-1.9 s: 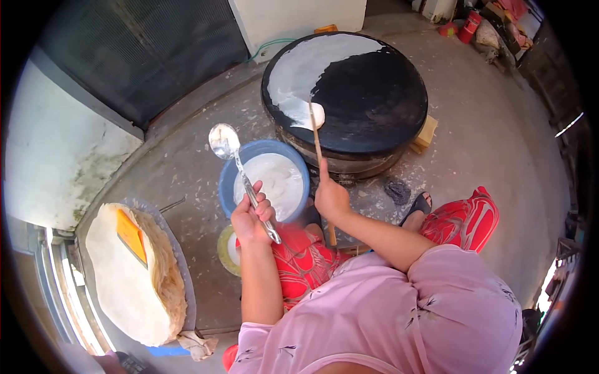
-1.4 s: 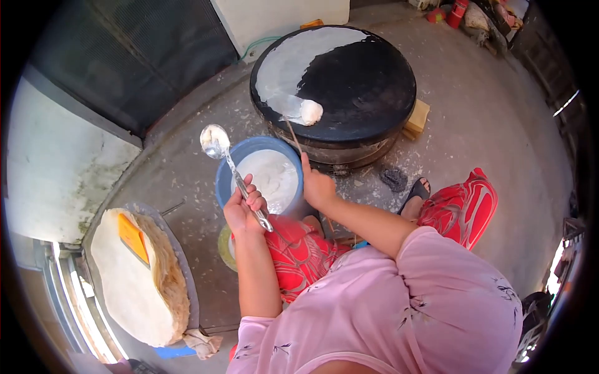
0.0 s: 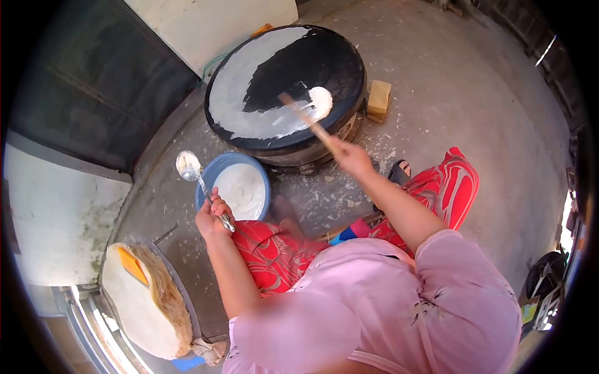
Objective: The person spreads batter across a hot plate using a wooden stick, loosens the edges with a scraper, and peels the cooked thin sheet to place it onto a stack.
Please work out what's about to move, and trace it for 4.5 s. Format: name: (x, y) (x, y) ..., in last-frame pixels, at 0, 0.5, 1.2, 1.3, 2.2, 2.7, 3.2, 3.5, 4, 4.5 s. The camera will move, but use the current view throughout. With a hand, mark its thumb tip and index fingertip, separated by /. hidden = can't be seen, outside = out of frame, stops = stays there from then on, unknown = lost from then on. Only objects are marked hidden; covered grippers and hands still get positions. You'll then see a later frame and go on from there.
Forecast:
metal ladle: (201, 183) (203, 179) (206, 172) (207, 170) (211, 163) (212, 155) (207, 164) (204, 171) (202, 174) (201, 175)
wooden spreading stick: (318, 131) (335, 130) (357, 62) (347, 84) (351, 48) (337, 41) (319, 49) (342, 46) (296, 69) (293, 68)
left hand: (204, 199)/(215, 188) (206, 197)/(216, 186) (209, 190)/(217, 178) (209, 188)/(218, 176) (211, 181)/(221, 169) (215, 175)/(224, 163) (211, 185)/(220, 173) (209, 191)/(217, 180) stops
right hand: (338, 160)/(335, 138) (363, 148)/(349, 134) (378, 84)/(366, 71) (379, 88)/(368, 78) (376, 54)/(361, 47) (351, 45)/(346, 42) (331, 56)/(327, 55) (353, 57)/(350, 54) (308, 73)/(305, 70) (301, 78)/(297, 76)

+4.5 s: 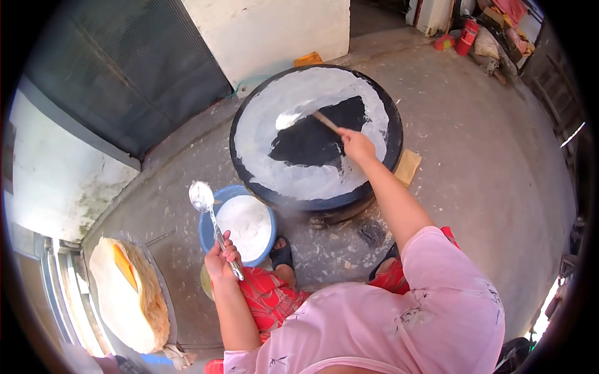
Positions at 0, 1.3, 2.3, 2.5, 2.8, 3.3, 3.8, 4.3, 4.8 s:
wooden spreading stick: (333, 127) (324, 164) (366, 135) (351, 154) (385, 138) (393, 147) (368, 153) (324, 177) (318, 200)
right hand: (338, 141)/(334, 136) (337, 181)/(330, 169) (377, 159)/(373, 147) (365, 176)/(360, 163) (395, 162)/(395, 151) (399, 153)/(394, 146) (377, 164)/(373, 155) (342, 185)/(335, 178) (335, 215)/(324, 202)

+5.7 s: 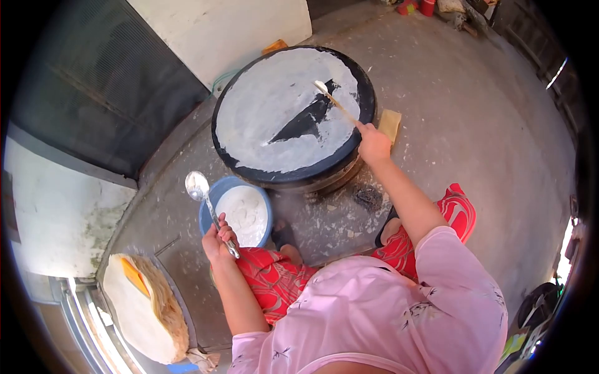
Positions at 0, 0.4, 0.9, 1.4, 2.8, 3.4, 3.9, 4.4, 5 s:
wooden spreading stick: (350, 117) (361, 114) (354, 124) (353, 130) (341, 156) (359, 141) (336, 166) (353, 160) (362, 152)
right hand: (365, 139)/(356, 127) (376, 141)/(372, 125) (377, 133)/(372, 128) (359, 144)/(355, 138) (361, 175)/(354, 158) (374, 156)/(371, 148) (358, 177)/(351, 169) (372, 186)/(364, 168) (377, 176)/(375, 166)

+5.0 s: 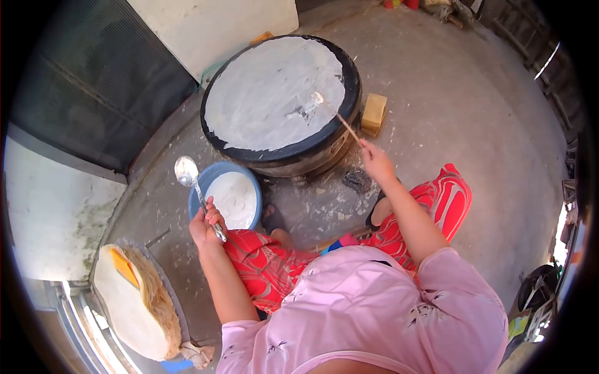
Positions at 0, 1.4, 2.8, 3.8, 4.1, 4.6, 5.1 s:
metal ladle: (198, 191) hidden (199, 189) (180, 210) (200, 229) (224, 226) (226, 222)
wooden spreading stick: (348, 127) (341, 139) (326, 155) (310, 105) (299, 94) (322, 90) (192, 204)
right hand: (364, 150)/(361, 141) (358, 164)/(354, 155) (346, 173)/(339, 163) (324, 116)/(318, 111) (306, 106)/(303, 99) (330, 106)/(330, 99) (225, 194)/(210, 184)

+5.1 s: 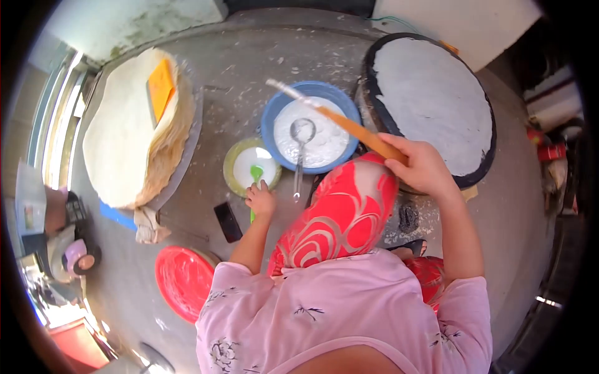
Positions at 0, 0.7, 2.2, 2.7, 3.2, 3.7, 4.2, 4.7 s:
wooden spreading stick: (344, 122) (279, 172) (313, 136) (369, 156) (431, 173) (459, 203) (441, 202) (467, 188)
left hand: (271, 190)/(260, 182) (256, 201)/(258, 204) (250, 196)/(253, 199) (261, 197)/(255, 193) (289, 187)/(289, 169) (342, 202)/(335, 173) stops
right hand: (391, 157)/(385, 131) (298, 178)/(300, 177) (339, 142)/(325, 135) (394, 171)/(390, 165) (445, 225)/(443, 210) (451, 248)/(455, 236) (443, 241)/(445, 230) (460, 223)/(462, 214)

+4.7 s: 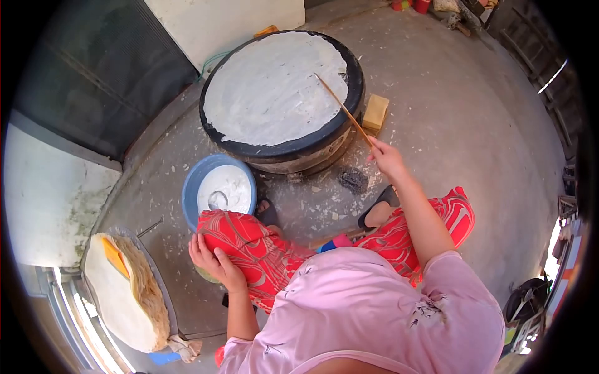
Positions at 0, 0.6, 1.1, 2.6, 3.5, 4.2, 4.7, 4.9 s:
wooden spreading stick: (350, 117) (346, 126) (257, 180) (240, 187) stops
orange scraper: (115, 257) (115, 257) (115, 257) (168, 186) (343, 44) (263, 27) (193, 124) (257, 158)
left hand: (217, 249)/(201, 236) (217, 249)/(199, 235) (214, 251)/(195, 239) (159, 229)/(157, 224) (210, 203)/(196, 190) (207, 170)/(199, 171) (206, 184)/(200, 181) (208, 201)/(201, 195)
right hand: (374, 148)/(370, 138) (369, 163)/(365, 151) (280, 197)/(271, 181) (250, 184)/(235, 148) (350, 42)/(361, 31) (269, 23)/(262, 14) (194, 108)/(182, 115) (240, 165)/(242, 166)

